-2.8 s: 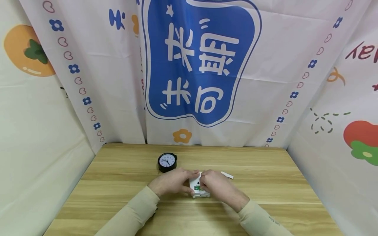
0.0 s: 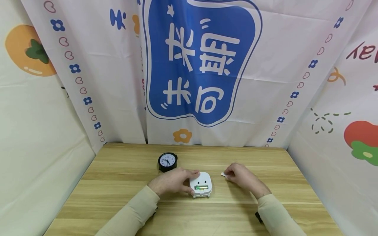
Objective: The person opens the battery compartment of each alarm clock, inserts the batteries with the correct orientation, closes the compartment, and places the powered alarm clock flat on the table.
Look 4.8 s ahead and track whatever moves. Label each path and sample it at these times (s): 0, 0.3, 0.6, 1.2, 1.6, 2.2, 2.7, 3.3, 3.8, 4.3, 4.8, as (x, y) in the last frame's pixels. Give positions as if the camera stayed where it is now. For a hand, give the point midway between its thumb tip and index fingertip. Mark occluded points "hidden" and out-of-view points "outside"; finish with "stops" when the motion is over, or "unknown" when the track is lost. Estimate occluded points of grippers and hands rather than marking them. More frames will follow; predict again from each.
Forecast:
white square alarm clock: (201, 184) (201, 184) (201, 185) (203, 178) stops
white battery cover: (225, 175) (226, 176) (225, 176) (222, 174) (215, 175) (207, 177) (204, 177) (202, 178) (202, 177) (202, 179) (203, 180)
left hand: (192, 184) (192, 184) (192, 184) (194, 177) stops
right hand: (219, 177) (220, 177) (220, 177) (218, 175) (213, 175) (205, 177) (202, 177) (200, 178) (200, 177) (200, 179) (202, 182)

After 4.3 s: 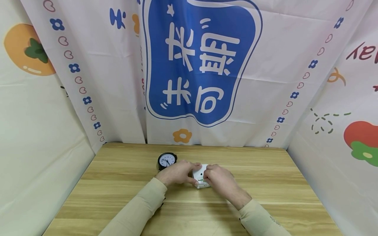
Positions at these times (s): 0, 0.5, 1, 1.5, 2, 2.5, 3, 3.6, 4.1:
white square alarm clock: (201, 176) (202, 176) (202, 177) (205, 176) (206, 177) (206, 172) (206, 166) (206, 162) (203, 158)
left hand: (195, 175) (195, 175) (195, 175) (196, 176) (197, 177) (198, 172) (193, 159) stops
right hand: (200, 179) (201, 182) (202, 179) (207, 168) (206, 169) (208, 164) (210, 159) (209, 156) (211, 155)

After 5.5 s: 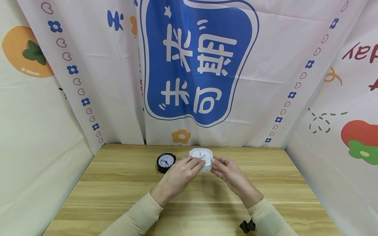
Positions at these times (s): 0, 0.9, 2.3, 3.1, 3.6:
white square alarm clock: (201, 159) (204, 166) (204, 174) (208, 183) (208, 183)
right hand: (206, 158) (206, 162) (203, 164) (203, 172) (203, 172)

